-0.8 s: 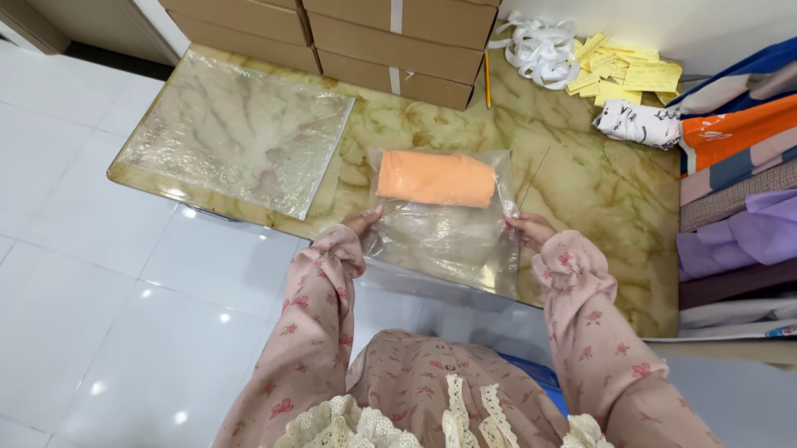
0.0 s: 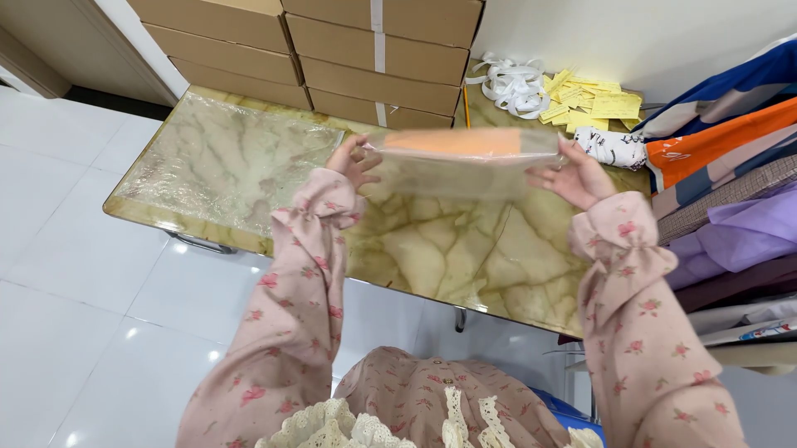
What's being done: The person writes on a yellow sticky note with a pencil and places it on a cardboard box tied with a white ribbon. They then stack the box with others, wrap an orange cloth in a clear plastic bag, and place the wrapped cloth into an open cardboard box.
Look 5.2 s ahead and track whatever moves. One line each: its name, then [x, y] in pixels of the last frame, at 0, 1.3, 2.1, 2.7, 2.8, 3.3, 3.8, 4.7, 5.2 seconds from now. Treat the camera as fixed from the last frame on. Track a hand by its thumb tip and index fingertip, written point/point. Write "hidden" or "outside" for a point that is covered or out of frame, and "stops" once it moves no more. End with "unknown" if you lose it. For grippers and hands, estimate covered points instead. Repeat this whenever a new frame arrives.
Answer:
orange cloth in clear plastic bag: [456, 149] [438, 221] [436, 215] [436, 220] [435, 221] [434, 226] [432, 222] [306, 176] [277, 180]
left hand: [366, 135]/[364, 141] [380, 216]/[373, 212] [427, 218]/[421, 198] [432, 229]/[421, 201] [430, 230]/[420, 202] [393, 231]/[379, 210] [374, 196]/[376, 208] [251, 149]/[247, 136] [151, 100]/[185, 108]
right hand: [559, 136]/[548, 141] [504, 221]/[506, 207] [446, 210]/[456, 188] [440, 230]/[457, 193] [438, 232]/[457, 194] [478, 220]/[496, 202] [493, 204]/[497, 209] [372, 155]/[380, 149] [256, 39]/[263, 54]

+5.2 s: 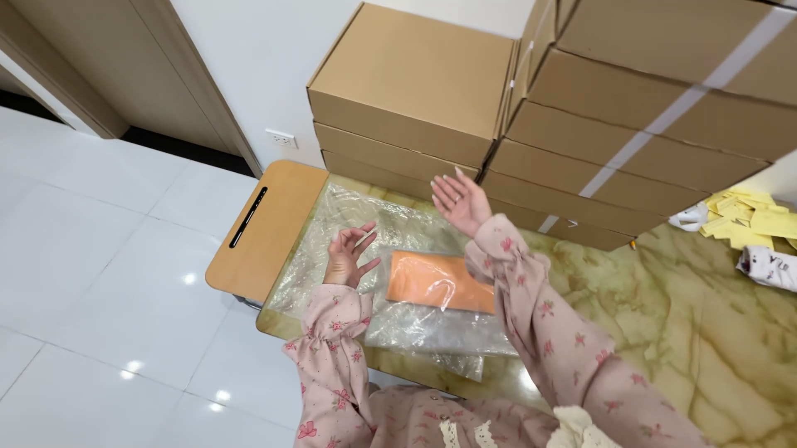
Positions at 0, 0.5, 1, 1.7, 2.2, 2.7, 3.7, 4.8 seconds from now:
brown cardboard box with hinged lid: [413, 85] [428, 91] [417, 91] [529, 244] [654, 331] [659, 322] [658, 360] [705, 357]
left hand: [337, 229]/[361, 232] [275, 166]/[289, 169] [269, 165]/[287, 172] [387, 318]/[391, 306] [538, 351]/[520, 334] [580, 344]/[544, 337] [541, 387]/[529, 378] [643, 261]/[632, 256]
right hand: [455, 170]/[445, 176] [446, 125]/[439, 163] [426, 136]/[439, 158] [553, 389]/[576, 360] outside [763, 432]/[701, 426] outside outside

